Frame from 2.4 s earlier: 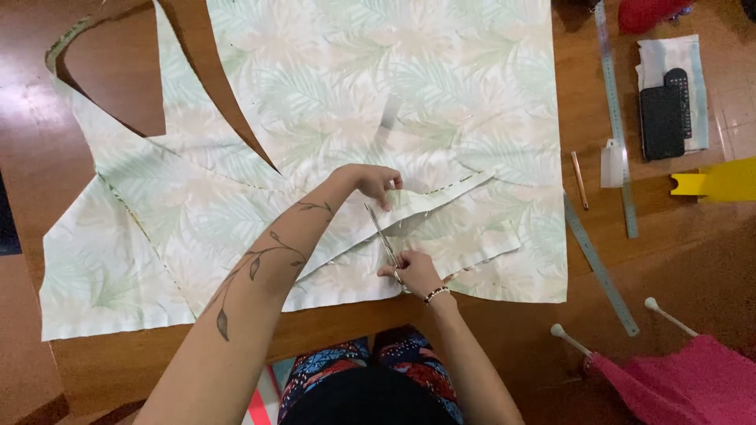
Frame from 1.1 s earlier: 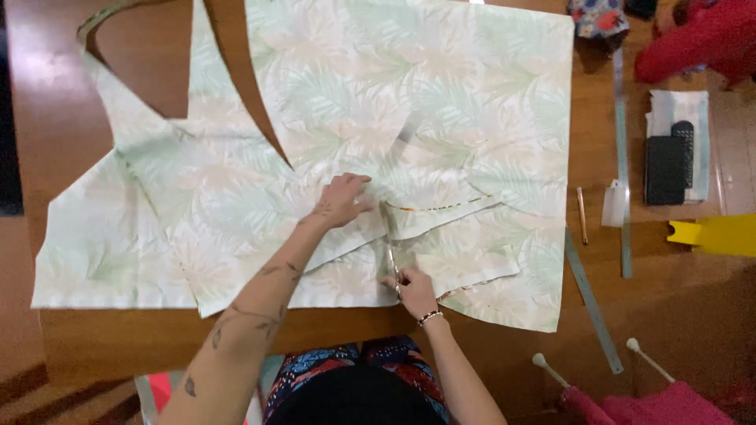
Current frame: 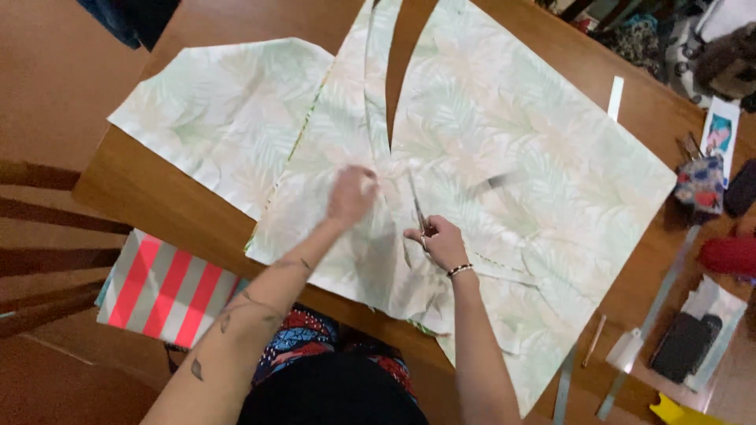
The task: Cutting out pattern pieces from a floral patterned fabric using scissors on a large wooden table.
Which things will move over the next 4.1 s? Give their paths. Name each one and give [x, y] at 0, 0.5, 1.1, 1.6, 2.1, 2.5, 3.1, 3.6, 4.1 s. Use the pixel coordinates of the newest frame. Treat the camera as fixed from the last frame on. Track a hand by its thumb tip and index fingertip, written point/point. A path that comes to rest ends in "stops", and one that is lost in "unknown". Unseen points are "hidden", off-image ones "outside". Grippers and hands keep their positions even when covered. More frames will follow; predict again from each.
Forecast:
metal scissors: [421, 218] [399, 112] [378, 88] [381, 87] [373, 83] [363, 80] [358, 79] [355, 78] [417, 56]
floral fabric pattern piece: [313, 207] [325, 155] [323, 115] [323, 126] [319, 129] [322, 132] [321, 121] [326, 131] [331, 123]
left hand: [376, 183]/[373, 174] [337, 83]/[316, 77] [339, 66]/[338, 71] [336, 72]/[336, 79] [332, 75]/[329, 81] [334, 82]/[332, 86] [338, 79]/[333, 80] [341, 83]/[335, 87] [355, 10]/[345, 1]
right hand: [404, 232]/[423, 237] [398, 128]/[418, 133] [384, 109]/[402, 103] [384, 104]/[398, 98] [379, 103]/[394, 95] [370, 99]/[387, 92] [367, 101]/[387, 91] [361, 100]/[379, 91] [417, 79]/[437, 80]

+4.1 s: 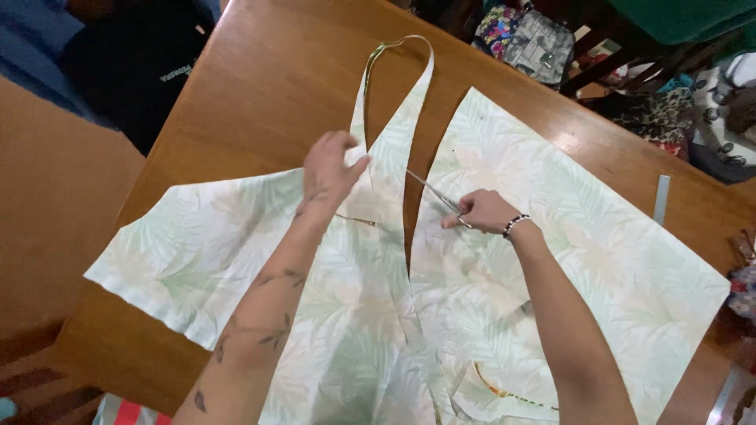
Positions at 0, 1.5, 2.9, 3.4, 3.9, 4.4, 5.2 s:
metal scissors: [443, 198] [415, 195] [398, 183] [392, 180] [433, 185] [477, 247] [459, 301]
looped floral fabric scrap: [387, 142] [397, 125] [391, 125] [393, 129] [371, 125] [353, 140] outside
left hand: [369, 159]/[356, 146] [400, 147]/[394, 138] [395, 150]/[390, 138] [397, 157]/[394, 144] [382, 144]/[374, 135] [369, 182]/[331, 151] outside
right hand: [444, 228]/[467, 226] [415, 226]/[437, 215] [393, 210]/[421, 207] [384, 209]/[415, 202] [428, 212]/[448, 223] [456, 266]/[473, 276] [527, 424]/[517, 399]

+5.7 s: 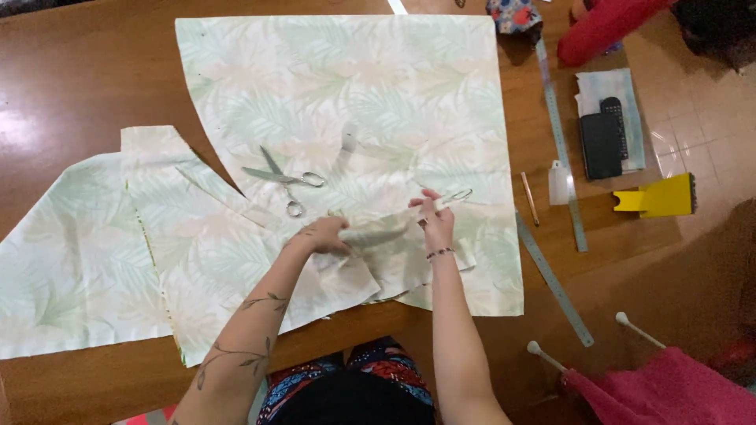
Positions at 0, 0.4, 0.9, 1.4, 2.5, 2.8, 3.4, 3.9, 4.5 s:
tapered floral fabric scrap: [396, 224] [396, 215] [413, 228] [452, 227] [546, 163] [541, 125] stops
looped floral fabric scrap: [378, 231] [388, 217] [407, 226] [447, 226] [543, 163] [539, 126] stops
left hand: [351, 254]/[348, 230] [375, 237]/[363, 211] [406, 229]/[397, 223] [468, 227]/[474, 217] [402, 287]/[402, 278] [409, 250]/[407, 246] [374, 278]/[376, 275] [336, 305]/[338, 297] [324, 315]/[326, 306]
right hand: [425, 198]/[425, 190] [422, 197]/[438, 190] [403, 250]/[438, 211] [434, 247]/[442, 231] [563, 174]/[557, 167] [546, 144]/[584, 129] [493, 150]/[499, 144] [429, 142]/[434, 146] [361, 129]/[355, 130]

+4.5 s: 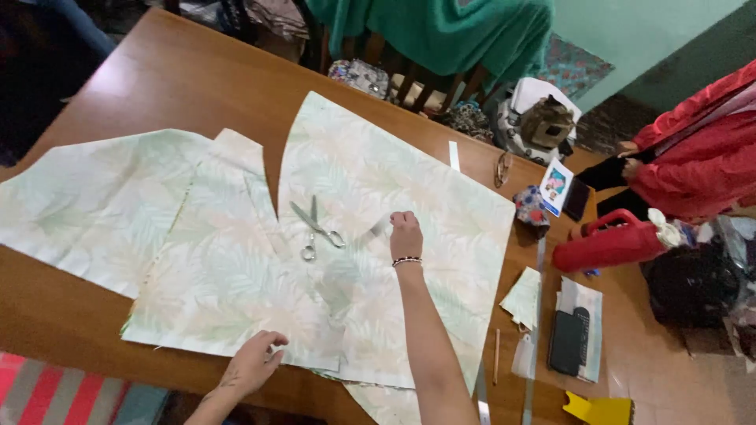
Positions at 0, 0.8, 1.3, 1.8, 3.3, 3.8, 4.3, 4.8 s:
metal scissors: [314, 227] [326, 241] [387, 294] [391, 300] stops
floral fabric pattern piece: [219, 274] [225, 275] [221, 270] [226, 265] [227, 255] [220, 244] stops
left hand: [283, 351]/[288, 344] [159, 329]/[141, 313] [156, 299]/[133, 295] [173, 271]/[155, 260] [160, 221]/[144, 210] [154, 207]/[154, 200] [164, 223]/[154, 208] [165, 224]/[159, 207]
right hand: [396, 221]/[392, 220] [322, 267]/[328, 248] [358, 314]/[365, 305] [325, 339]/[336, 338] [307, 339]/[317, 343] [280, 326]/[289, 330] [287, 326]/[301, 324] [297, 333]/[306, 330]

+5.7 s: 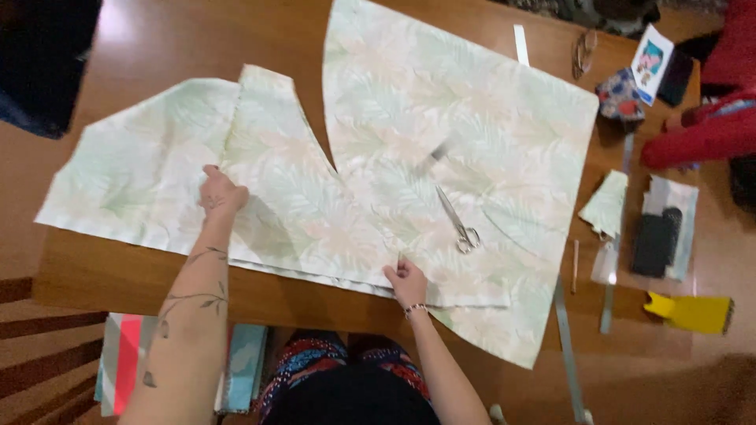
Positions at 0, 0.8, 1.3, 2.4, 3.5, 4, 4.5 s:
metal scissors: [457, 224] [457, 224] [457, 224] [466, 363] [462, 331] [458, 336] [446, 328]
floral fabric pattern piece: [289, 201] [309, 187] [313, 198] [335, 202] [341, 203] [333, 201] [323, 186]
left hand: [235, 192]/[215, 172] [413, 272]/[423, 252] [421, 277]/[432, 255] [507, 306]/[503, 297] [518, 314]/[521, 308] [506, 314]/[493, 288] [481, 291]/[491, 294]
right hand: [384, 268]/[391, 269] [495, 290]/[517, 290] [491, 259]/[503, 250] [464, 387]/[468, 393] [459, 343]/[465, 360] [456, 346]/[460, 362] [442, 342]/[449, 356]

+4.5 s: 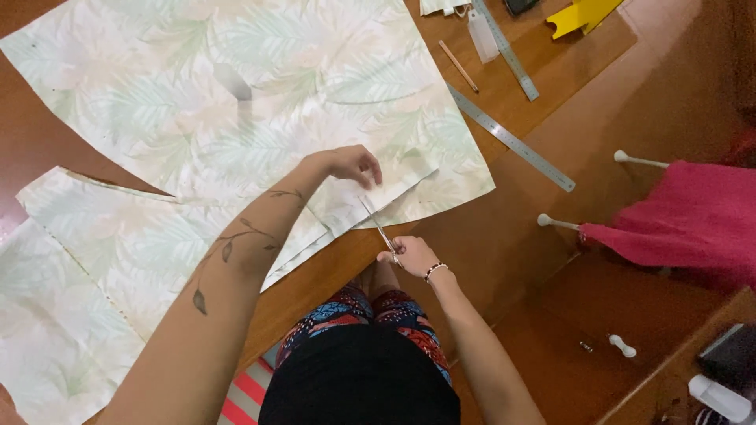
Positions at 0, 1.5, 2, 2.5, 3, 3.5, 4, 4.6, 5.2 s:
metal scissors: [384, 236] [379, 216] [374, 208] [376, 203] [386, 131] stops
floral fabric pattern piece: [136, 248] [147, 247] [156, 251] [153, 245] [178, 252] stops
rectangular floral fabric scrap: hidden [397, 166] [398, 165] [392, 166] [391, 127] outside outside outside [351, 28]
left hand: [366, 189]/[377, 183] [382, 184]/[385, 161] [384, 184]/[386, 160] [391, 175]/[394, 151] [382, 137]/[379, 98] [438, 32]/outside [419, 81]/[410, 59] [269, 229]/[257, 221] [175, 328]/[125, 337]
right hand: [377, 258]/[396, 260] [372, 238]/[394, 243] [367, 230]/[387, 237] [368, 225]/[386, 233] [395, 165]/[401, 158] outside outside outside [280, 243]/[295, 205]

